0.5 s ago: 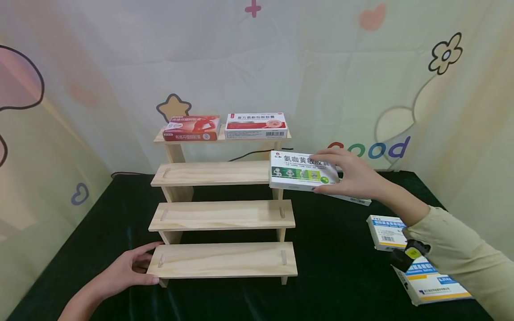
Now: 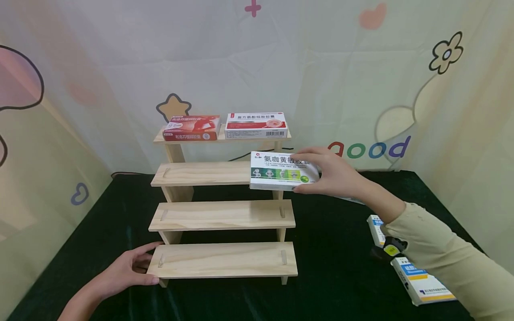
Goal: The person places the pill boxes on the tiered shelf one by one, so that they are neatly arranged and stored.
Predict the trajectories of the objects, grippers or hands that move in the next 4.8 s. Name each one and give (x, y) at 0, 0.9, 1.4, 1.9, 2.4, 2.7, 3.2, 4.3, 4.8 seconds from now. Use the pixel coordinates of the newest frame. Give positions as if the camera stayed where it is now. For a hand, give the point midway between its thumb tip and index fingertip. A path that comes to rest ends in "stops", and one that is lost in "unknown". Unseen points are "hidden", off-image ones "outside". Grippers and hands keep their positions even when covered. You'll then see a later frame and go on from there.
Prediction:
white pill box with green picture strip: (285, 171) (253, 175) (237, 180) (222, 177) (206, 173) (201, 171) (197, 169) (188, 172) (186, 171)
right hand: (293, 173) (264, 177) (250, 179) (237, 177) (223, 173) (218, 172) (214, 171) (206, 172) (204, 172)

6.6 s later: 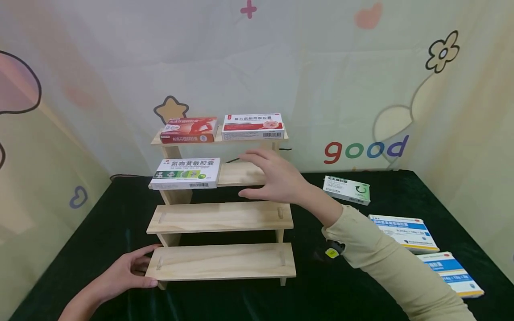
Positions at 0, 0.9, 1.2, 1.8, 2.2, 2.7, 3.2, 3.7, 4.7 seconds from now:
right hand: (244, 175) (304, 176) (317, 176) (335, 179) (340, 180) (345, 180) (346, 181) (347, 183) (346, 186)

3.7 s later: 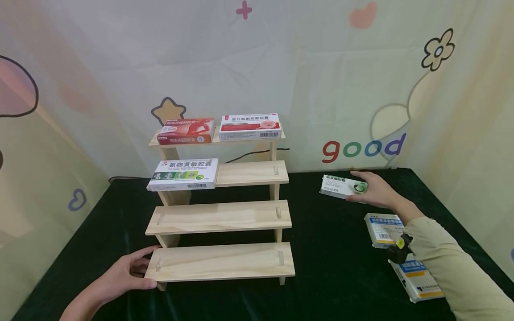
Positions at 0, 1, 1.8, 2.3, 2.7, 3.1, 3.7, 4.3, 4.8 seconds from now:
white pill box with green ring logo: (345, 188) (339, 186) (339, 187) (335, 187) (331, 186) (329, 182) (312, 175) (299, 175) (277, 176)
right hand: (345, 182) (345, 185) (346, 189) (345, 188) (343, 187) (342, 182) (332, 177) (327, 174) (317, 175)

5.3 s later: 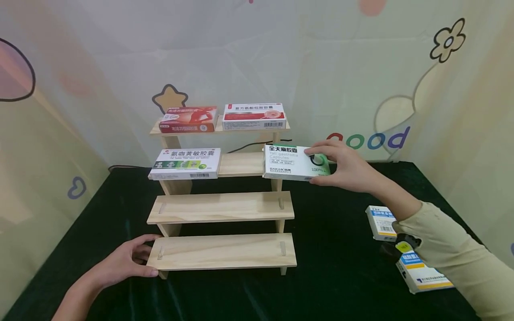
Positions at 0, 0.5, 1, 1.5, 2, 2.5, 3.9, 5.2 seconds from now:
white pill box with green ring logo: (296, 163) (280, 162) (268, 158) (263, 159) (260, 161) stops
right hand: (307, 166) (293, 164) (281, 162) (275, 163) (272, 164) (272, 164) (271, 164) (293, 164)

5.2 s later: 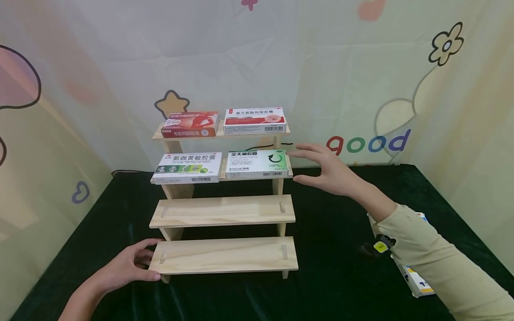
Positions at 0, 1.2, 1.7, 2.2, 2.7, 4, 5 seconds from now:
right hand: (293, 167) (326, 179) (339, 188) (353, 195) (366, 202) (398, 217) (397, 221)

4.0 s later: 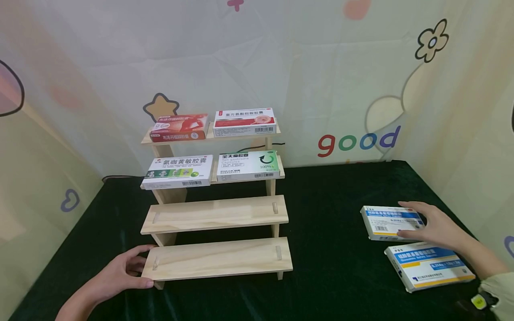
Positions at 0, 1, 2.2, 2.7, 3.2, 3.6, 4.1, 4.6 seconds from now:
white, blue and yellow pill box: (394, 223) (393, 222) (386, 215) (382, 211) (374, 207) (364, 206) (355, 202) (349, 200)
right hand: (390, 214) (389, 217) (383, 209) (378, 206) (371, 202) (363, 200) (354, 198) (348, 195)

